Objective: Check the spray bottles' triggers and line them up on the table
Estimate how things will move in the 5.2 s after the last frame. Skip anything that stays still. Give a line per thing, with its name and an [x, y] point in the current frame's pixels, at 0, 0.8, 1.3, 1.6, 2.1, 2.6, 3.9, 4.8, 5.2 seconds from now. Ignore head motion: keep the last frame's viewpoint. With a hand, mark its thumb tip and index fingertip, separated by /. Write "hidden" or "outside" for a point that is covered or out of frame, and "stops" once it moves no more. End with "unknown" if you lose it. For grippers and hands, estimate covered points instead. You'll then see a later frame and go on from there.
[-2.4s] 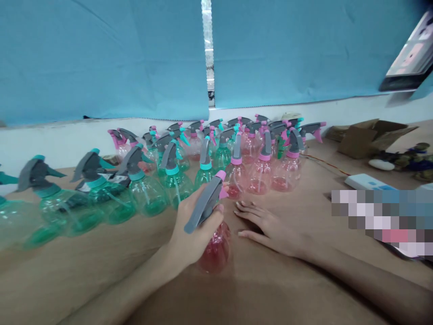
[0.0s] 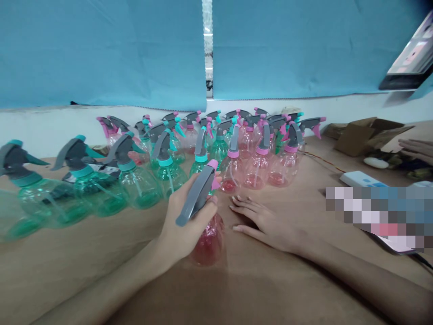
pink spray bottle: [206, 224] [206, 224] [206, 224] [205, 224] [205, 226] [207, 225] [245, 208] [307, 156] [306, 160]
left hand: [213, 197]/[215, 191] [215, 196]/[217, 190] [216, 196]/[217, 190] [215, 199]/[212, 198] [213, 202]/[214, 204] [214, 198]/[212, 199] [280, 188]/[261, 167] [265, 219]/[272, 203] [266, 220]/[272, 204]
right hand: [237, 231]/[230, 207] [238, 231]/[230, 207] [237, 231]/[229, 207] [237, 231]/[230, 207] [237, 231]/[229, 207] [236, 231]/[229, 207] [246, 250]/[250, 204] [308, 166]/[310, 148] unknown

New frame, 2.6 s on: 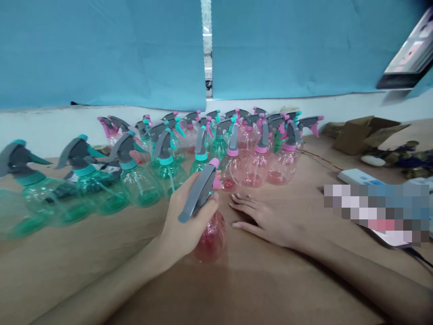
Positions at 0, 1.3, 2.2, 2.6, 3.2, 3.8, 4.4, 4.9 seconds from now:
pink spray bottle: [207, 222] [246, 206] [306, 154] [306, 158] [306, 163] stops
green spray bottle: [12, 214] [12, 214] [12, 214] [12, 214] [12, 214] [12, 214] [17, 215] outside
left hand: [214, 195]/[212, 196] [278, 185]/[260, 165] [264, 216]/[271, 201] [265, 217]/[271, 202] [229, 221]/[237, 210] outside outside outside
right hand: [236, 228]/[229, 205] [245, 244]/[249, 201] [306, 164]/[308, 147] unknown

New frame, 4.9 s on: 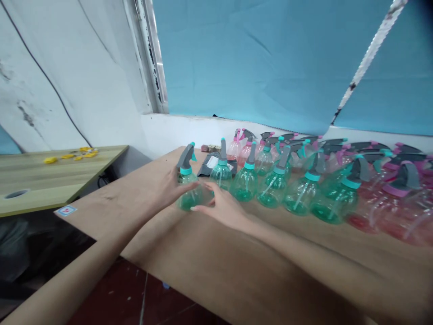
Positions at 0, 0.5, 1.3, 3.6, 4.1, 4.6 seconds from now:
green spray bottle: [189, 183] [247, 216] [376, 232] [377, 223] stops
left hand: [199, 181]/[189, 168] [261, 222]/[246, 197] [390, 212]/[401, 193] [388, 208]/[386, 191] [385, 209]/[381, 192] [384, 208]/[382, 190]
right hand: [194, 209]/[203, 184] [239, 258]/[242, 196] [374, 274]/[354, 214] [400, 273]/[372, 232] stops

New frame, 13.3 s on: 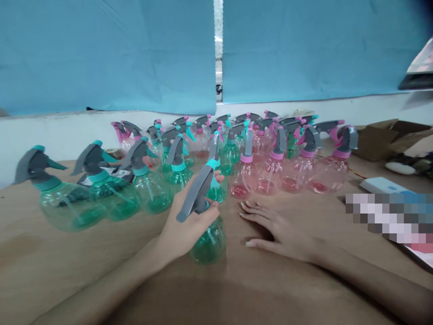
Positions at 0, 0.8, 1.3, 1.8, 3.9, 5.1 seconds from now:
green spray bottle: hidden [204, 227] [206, 226] [206, 226] [33, 216] [19, 216]
green spray bottle: [62, 197] [62, 197] [62, 197] [62, 197] [30, 218] outside
right hand: [251, 247]/[240, 214] [252, 247]/[240, 214] [252, 247]/[240, 214] [252, 247]/[240, 214] [34, 227]/[69, 195] outside/[70, 251]

